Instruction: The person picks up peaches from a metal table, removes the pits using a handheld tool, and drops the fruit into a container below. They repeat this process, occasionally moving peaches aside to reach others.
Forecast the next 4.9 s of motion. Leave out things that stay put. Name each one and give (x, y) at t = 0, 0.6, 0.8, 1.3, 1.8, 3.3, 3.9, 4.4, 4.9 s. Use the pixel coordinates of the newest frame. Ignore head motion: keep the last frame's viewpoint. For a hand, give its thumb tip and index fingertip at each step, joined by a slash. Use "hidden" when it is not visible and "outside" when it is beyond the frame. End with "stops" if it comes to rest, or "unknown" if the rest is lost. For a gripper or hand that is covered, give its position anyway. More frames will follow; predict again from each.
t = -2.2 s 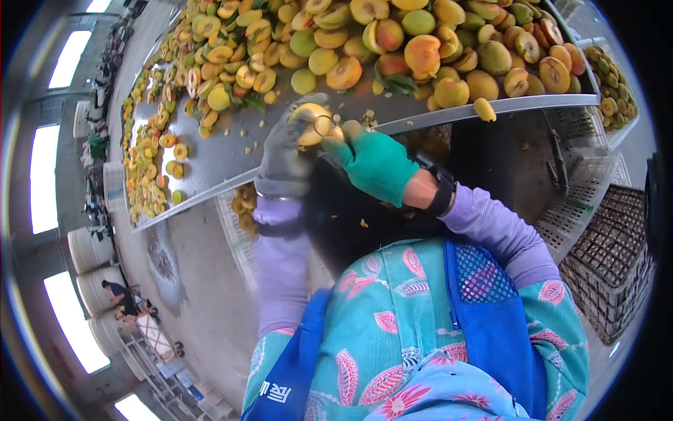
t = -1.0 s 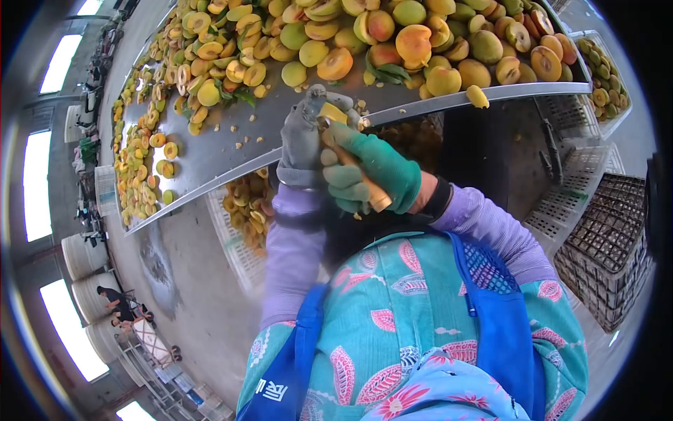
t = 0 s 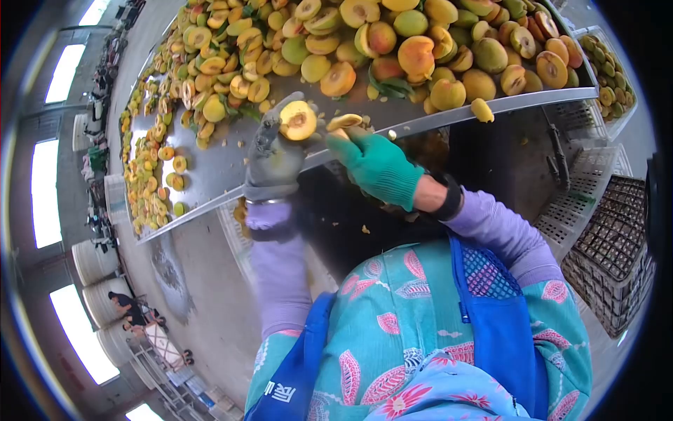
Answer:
wooden-handled pitting tool: (341, 138) (329, 154) (340, 157) (341, 168) (338, 161) (380, 165) (315, 132) (322, 136) (342, 152)
yellow-green peach half: (298, 120) (316, 136) (328, 133) (333, 126) (323, 116) hidden hidden hidden hidden
yellow-green peach half: (316, 68) (316, 68) (316, 68) (316, 68) (316, 68) (316, 68) (285, 123) (300, 125) (324, 125)
left hand: (275, 112)/(297, 99) (291, 131)/(312, 119) (304, 124)/(318, 115) (324, 100)/(338, 103) (304, 87)/(327, 98) (256, 140)/(245, 138) (280, 121)/(287, 104) (276, 122)/(286, 109) (297, 107)/(305, 104)
right hand: (332, 142)/(342, 151) (323, 160)/(323, 163) (328, 168)/(327, 162) (326, 139)/(321, 170) (312, 126)/(307, 149) (363, 129)/(361, 160) (312, 149)/(318, 133) (312, 150)/(322, 144) (325, 162)/(322, 156)

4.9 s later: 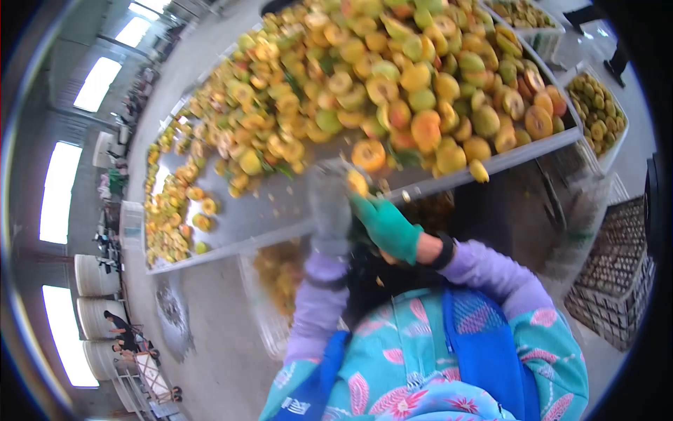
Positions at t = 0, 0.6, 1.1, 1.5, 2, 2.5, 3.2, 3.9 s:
wooden-handled pitting tool: (366, 208) (372, 228) (353, 244) (385, 266) (399, 176) (370, 194) (387, 232) (389, 226)
yellow-green peach half: (355, 184) (366, 179) (334, 203) (272, 269) hidden hidden hidden hidden
orange peach half: (368, 155) (368, 155) (368, 155) (368, 155) (376, 160) (364, 190) (379, 190) hidden
left hand: (336, 169)/(341, 167) (354, 160)/(365, 157) (318, 183)/(345, 186) (267, 254)/(271, 249) (380, 157)/(367, 144) (357, 178)/(356, 167) (369, 168)/(385, 177) (275, 246)/(275, 246)
right hand: (352, 215)/(349, 211) (360, 187)/(355, 219) (339, 212)/(339, 241) (356, 228)/(351, 248) (393, 177)/(395, 190) (373, 216)/(367, 194) (374, 196)/(367, 221) (376, 204)/(369, 224)

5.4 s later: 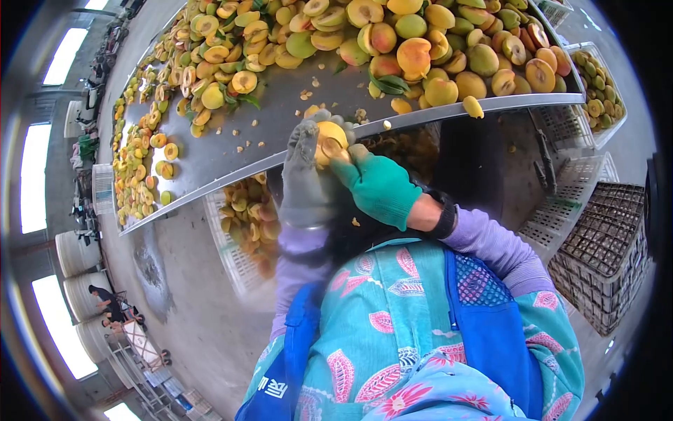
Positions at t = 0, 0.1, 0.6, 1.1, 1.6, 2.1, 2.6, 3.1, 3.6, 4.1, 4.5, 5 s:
wooden-handled pitting tool: (340, 154) (340, 155) (345, 151) (349, 158) (355, 184) (373, 169) outside (216, 12) (241, 20) (356, 150) (341, 120) (339, 144)
yellow peach half: (330, 143) (330, 141) (335, 138) (341, 138) (340, 132) hidden hidden hidden hidden hidden hidden hidden
golden peach half: hidden hidden hidden hidden hidden hidden hidden hidden hidden (266, 140) (314, 141) (328, 138)
large green peach half: hidden hidden hidden hidden hidden hidden (291, 38) (309, 53) (336, 110) (331, 106) stops
left hand: (307, 128)/(323, 115) (301, 127)/(325, 114) (307, 128)/(325, 114) (323, 111)/(342, 120) (317, 105)/(345, 115) (226, 198)/(222, 191) (183, 53)/(174, 62) (198, 61)/(190, 63) (254, 77)/(250, 72) (276, 138)/(256, 133) (309, 142)/(299, 120) (331, 132)/(324, 117)
right hand: (336, 161)/(351, 162) (336, 161)/(351, 161) (342, 156)/(353, 158) (340, 148)/(339, 164) (337, 144)/(338, 175) (340, 129)/(345, 161) outside (209, 15)/(220, 13) (233, 28)/(246, 18) (331, 126)/(336, 143) (328, 134)/(341, 132) (336, 156)/(357, 154)

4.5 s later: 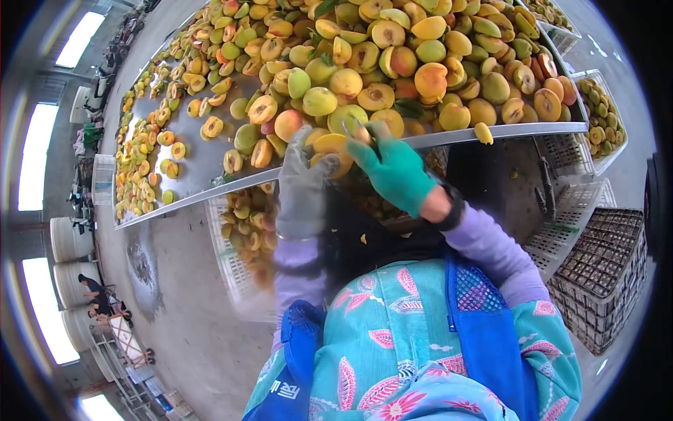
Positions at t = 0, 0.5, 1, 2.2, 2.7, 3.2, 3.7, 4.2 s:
wooden-handled pitting tool: (362, 137) (357, 160) (351, 164) (378, 209) (316, 164) (334, 174) (396, 204) (300, 176)
golden peach half: (332, 155) (347, 153) (345, 144) hidden hidden hidden hidden hidden
green-skinned peach half: (248, 138) (248, 138) (248, 138) (249, 150) (297, 155) (328, 158) (262, 220) hidden
small yellow peach half: (232, 161) (232, 161) (232, 161) (232, 161) (232, 161) (232, 161) (232, 161) (273, 166)
left hand: (329, 155)/(319, 133) (350, 148)/(344, 132) (324, 130)/(339, 124) (268, 146)/(254, 152) (268, 148)/(290, 135) (308, 138)/(323, 135) (251, 194)/(257, 188) (262, 156)/(264, 148)
right hand: (349, 149)/(359, 148) (354, 171)/(373, 171) (346, 168)/(348, 171) (362, 177)/(365, 202) (313, 176)/(331, 174) (323, 174)/(329, 186) (385, 176)/(385, 197) (301, 183)/(318, 179)

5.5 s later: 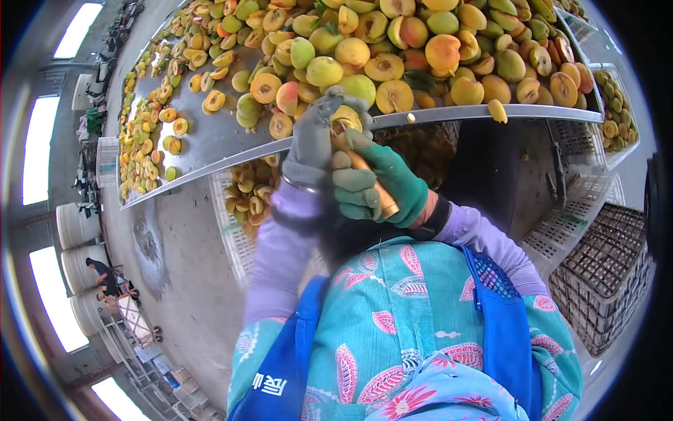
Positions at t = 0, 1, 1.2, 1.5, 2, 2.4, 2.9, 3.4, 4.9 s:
wooden-handled pitting tool: (368, 179) (342, 138) (336, 140) (340, 145) (347, 150) (360, 147) (368, 181) (363, 182) (338, 125)
yellow peach half: (281, 126) (275, 124) (284, 123) (323, 144) (340, 133) (357, 130) (360, 129) (352, 125) hidden
orange-pink peach half: (265, 87) (265, 87) (265, 87) (265, 87) (265, 87) (265, 87) (265, 87) (265, 87) (330, 112)
left hand: (337, 95)/(357, 108) (295, 130)/(286, 123) (289, 127)/(283, 111) (327, 137)/(324, 123) (321, 118)/(335, 113) (336, 114)/(352, 111) (341, 101)/(365, 115) (335, 89)/(362, 111) (326, 101)/(329, 86)
right hand: (352, 135)/(343, 166) (334, 144)/(342, 144) (329, 147)/(338, 147) (336, 151)/(350, 153) (341, 156)/(350, 162) (352, 153)/(349, 161) (354, 146)/(345, 169) (344, 141)/(345, 171) (336, 135)/(350, 135)

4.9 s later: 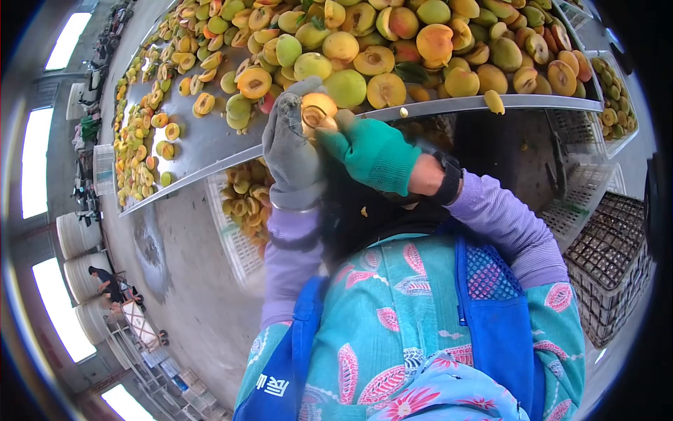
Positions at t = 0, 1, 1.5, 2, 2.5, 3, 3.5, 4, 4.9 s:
wooden-handled pitting tool: (326, 124) (374, 175) (357, 144) (313, 133) (347, 167) (353, 173) (348, 176) (382, 169) (312, 134)
orange-pink peach half: (318, 112) (255, 170) hidden hidden hidden hidden hidden hidden hidden
green peach half: (239, 108) (239, 108) (240, 110) (298, 123) (328, 118) (340, 111) (314, 133) hidden hidden
green peach half: hidden hidden hidden (239, 114) (239, 114) (239, 114) (239, 114) (241, 112) (291, 132)
left hand: (311, 101)/(314, 85) (236, 151)/(257, 144) (240, 109)/(241, 94) (272, 114)/(294, 101) (312, 102)/(332, 106) (325, 83)/(347, 99) (303, 116)/(326, 124) (242, 115)/(233, 104) (263, 129)/(286, 104)
right hand: (324, 136)/(340, 133) (359, 134)/(358, 170) (339, 140)/(345, 157) (307, 146)/(320, 143) (323, 139)/(320, 161) (333, 122)/(328, 155) (336, 141)/(334, 173) (363, 129)/(362, 159) (306, 144)/(317, 139)

